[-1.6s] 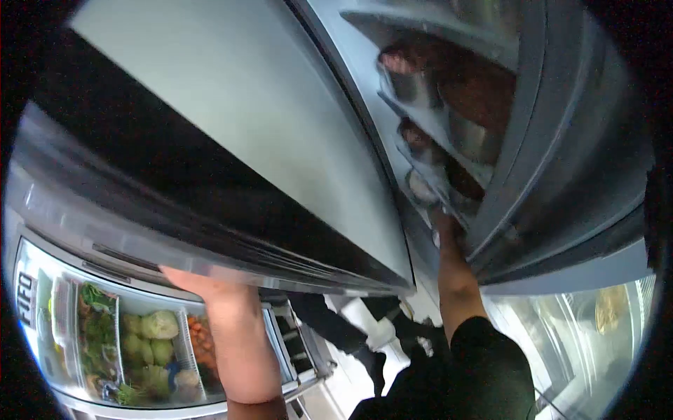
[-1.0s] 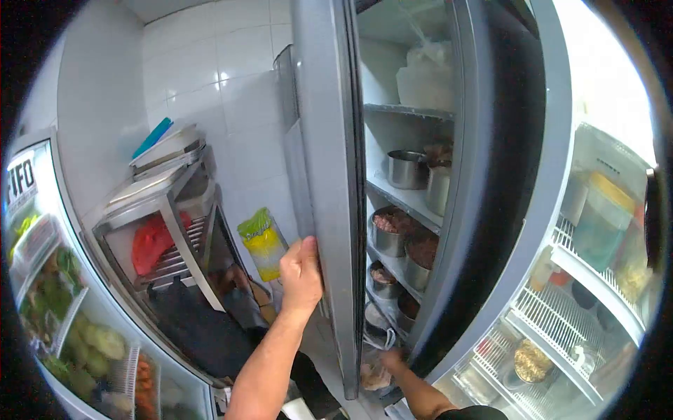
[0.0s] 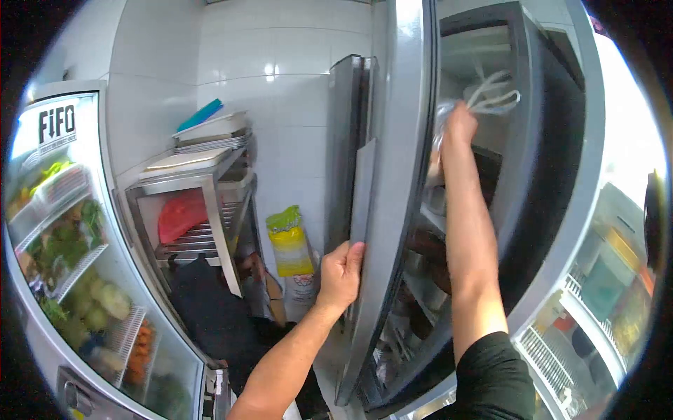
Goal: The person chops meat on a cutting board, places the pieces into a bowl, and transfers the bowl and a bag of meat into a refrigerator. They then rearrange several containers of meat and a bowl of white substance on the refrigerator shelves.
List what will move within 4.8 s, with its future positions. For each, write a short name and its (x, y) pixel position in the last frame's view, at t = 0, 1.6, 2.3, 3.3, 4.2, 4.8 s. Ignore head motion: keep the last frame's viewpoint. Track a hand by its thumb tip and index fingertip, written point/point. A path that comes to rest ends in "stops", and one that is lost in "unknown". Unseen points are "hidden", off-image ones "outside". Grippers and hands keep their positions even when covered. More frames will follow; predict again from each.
steel refrigerator door: (387, 199) hidden (400, 232) (450, 300) hidden (370, 303)
left hand: (360, 243)/(360, 255) (374, 240)/(371, 251) (378, 241)/(373, 255) (464, 239)/(447, 254) unknown
right hand: (455, 101)/(453, 108) (393, 175)/(396, 174) (391, 354)/(392, 350) outside unknown

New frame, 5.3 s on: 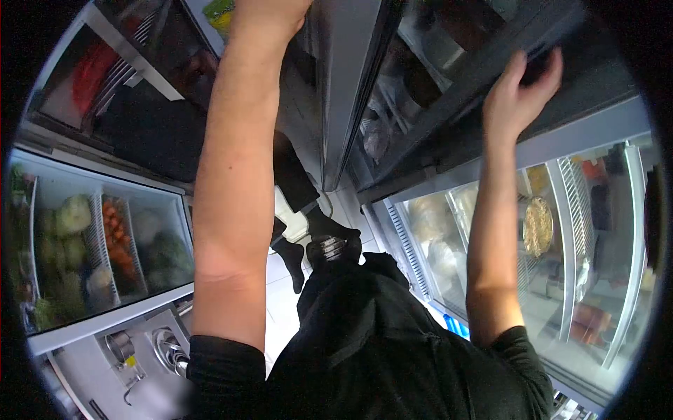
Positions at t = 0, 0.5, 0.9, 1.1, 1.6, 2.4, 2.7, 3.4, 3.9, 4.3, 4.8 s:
steel refrigerator door: (345, 68) (356, 59) (365, 48) (375, 36) (375, 32) outside outside outside (385, 13) (384, 9) outside
right hand: (516, 54)/(552, 52) (374, 213)/(376, 195) (390, 249)/(396, 241) (402, 262)/(408, 259) (391, 281)/(396, 275) (412, 295)/(415, 296) (409, 273)/(413, 273) (416, 284)/(416, 284) (410, 282)/(412, 282) (409, 290)/(413, 289) (406, 287)/(411, 285)

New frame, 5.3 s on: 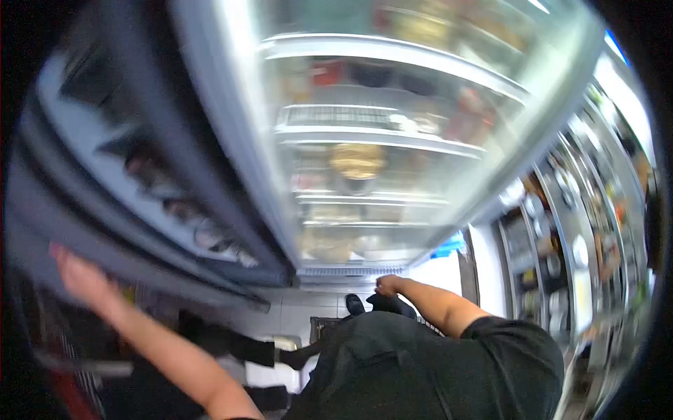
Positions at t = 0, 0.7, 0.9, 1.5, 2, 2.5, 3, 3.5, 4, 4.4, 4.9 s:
steel refrigerator door: (116, 262) (151, 261) stops
left hand: (65, 254)/(59, 240) (366, 280)/(352, 265) (379, 318)/(362, 308) (454, 245)/(447, 248) (484, 198)/(478, 202) (488, 201)/(485, 206) (474, 153)/(469, 156) (493, 130)/(489, 132) (527, 139)/(524, 141) (540, 134)/(537, 137) (532, 137)/(532, 135)
right hand: (375, 292)/(380, 289) (453, 313)/(453, 313) (478, 320)/(478, 325) (513, 305)/(510, 313) (535, 243)/(532, 247) (545, 163)/(542, 165) (543, 138)/(543, 143) (545, 138)/(546, 139) (551, 134)/(552, 136) (555, 142)/(557, 144) (553, 144)/(552, 148)

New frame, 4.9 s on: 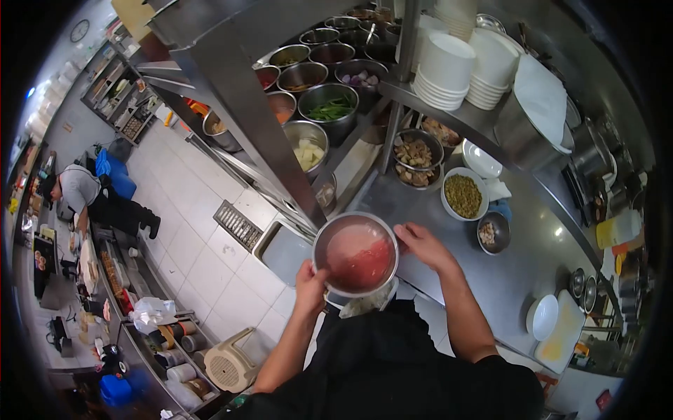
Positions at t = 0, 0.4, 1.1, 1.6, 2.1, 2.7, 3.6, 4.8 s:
steel pot with pink liquid: (355, 254) (287, 289) (255, 318) (264, 314) (269, 318) (372, 360) outside hidden
steel pot of chopped red meat: hidden hidden hidden hidden (382, 210) (455, 413) outside hidden
left hand: (327, 271)/(323, 264) (265, 309)/(257, 311) (247, 339)/(241, 343) (252, 331)/(247, 334) (250, 324)/(244, 324) (357, 362)/(353, 360) outside unknown
right hand: (396, 229)/(399, 238) (359, 119)/(346, 120) (360, 103)/(353, 101) (362, 130)/(360, 126) (402, 233)/(408, 235) outside outside unknown

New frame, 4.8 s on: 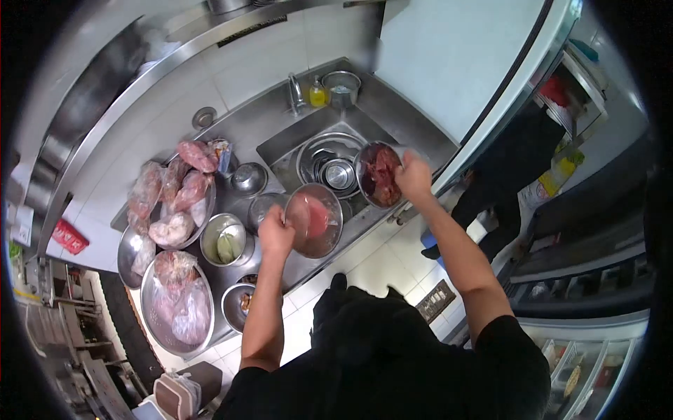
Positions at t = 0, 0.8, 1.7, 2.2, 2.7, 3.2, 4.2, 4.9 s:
steel refrigerator door: (578, 252) (578, 252) (578, 252) (578, 252) (610, 257) (613, 243) (629, 234) (629, 234)
steel pot with pink liquid: (312, 220) (291, 248) hidden hidden hidden hidden hidden hidden
steel pot of chopped red meat: (381, 175) (371, 147) (512, 286) (539, 342) (557, 329) (573, 302) (577, 282) (571, 284)
left hand: (288, 221)/(283, 220) (264, 243)/(262, 244) (346, 204)/(339, 200) (585, 258)/(588, 245) (640, 263)/(646, 233) (639, 255)/(646, 226) (572, 289)/(565, 284) (567, 285)/(565, 279)
right hand: (401, 165)/(407, 161) (391, 144)/(394, 144) (515, 306)/(515, 309) (535, 358)/(534, 364) (553, 346)/(553, 350) (570, 319)/(570, 323) (573, 295)/(573, 300) (566, 296)/(566, 298)

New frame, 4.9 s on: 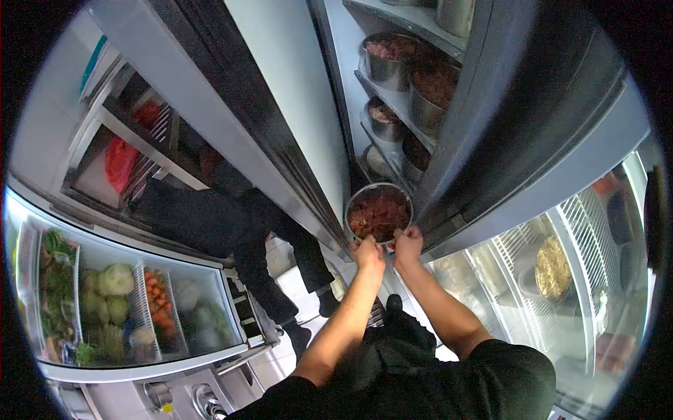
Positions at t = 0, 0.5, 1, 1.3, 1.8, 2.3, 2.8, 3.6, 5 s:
steel pot of chopped red meat: (379, 214) (389, 262) (384, 290) (385, 291) (387, 285) (379, 298) (371, 306) stops
steel pot of pale meat slices: (385, 119) (385, 119) (383, 115) (380, 115) (373, 126) (376, 196) (401, 190) (396, 187) (379, 199)
left hand: (373, 235)/(362, 237) (377, 279)/(369, 278) (364, 304)/(362, 302) (364, 306)/(359, 300) (368, 296)/(362, 298) (363, 310)/(354, 312) (355, 320)/(347, 321) (356, 316)/(350, 318) (351, 320)/(346, 319)
right hand: (396, 229)/(400, 230) (396, 254)/(408, 257) (375, 131)/(376, 131) (383, 117)/(381, 118) (379, 127)/(380, 127) (383, 202)/(385, 202) (395, 194)/(396, 193) (396, 190)/(394, 186) (387, 199)/(386, 200)

